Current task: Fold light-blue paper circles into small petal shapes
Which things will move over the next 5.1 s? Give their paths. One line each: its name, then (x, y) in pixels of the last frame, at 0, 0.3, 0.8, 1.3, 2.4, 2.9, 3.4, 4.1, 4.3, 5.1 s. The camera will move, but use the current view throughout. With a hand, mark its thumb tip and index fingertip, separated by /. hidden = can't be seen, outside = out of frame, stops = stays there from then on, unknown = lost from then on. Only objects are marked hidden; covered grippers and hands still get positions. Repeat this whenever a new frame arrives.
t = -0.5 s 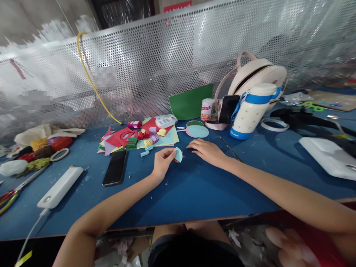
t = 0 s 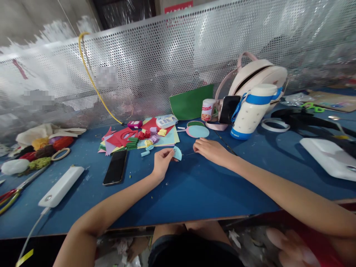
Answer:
light-blue folded paper circle: (177, 154) (178, 153) (184, 159) (185, 160) (183, 164) (185, 163) (187, 166) stops
left hand: (177, 148)/(178, 152) (178, 148)/(179, 151) (185, 155)/(185, 154) (186, 157)/(186, 154) (187, 158)/(182, 159) (184, 158)/(186, 161) (184, 160)/(185, 161) stops
right hand: (198, 150)/(196, 154) (195, 143)/(194, 145) (188, 152)/(190, 155) (187, 152)/(189, 157) (187, 154)/(189, 160) (188, 154)/(188, 158) (189, 155)/(186, 159) stops

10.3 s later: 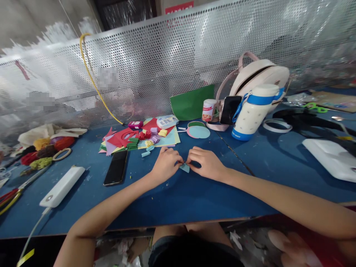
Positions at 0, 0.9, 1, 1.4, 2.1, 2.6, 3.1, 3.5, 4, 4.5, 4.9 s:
left hand: (180, 163)/(183, 166) (181, 162)/(183, 165) (180, 162)/(182, 165) (181, 163)/(182, 167) (176, 143)/(182, 151) (186, 161)/(188, 159) (180, 161)/(183, 163) (179, 166)/(182, 168) (179, 163)/(182, 166) (179, 159)/(185, 158) (175, 160)/(185, 157)

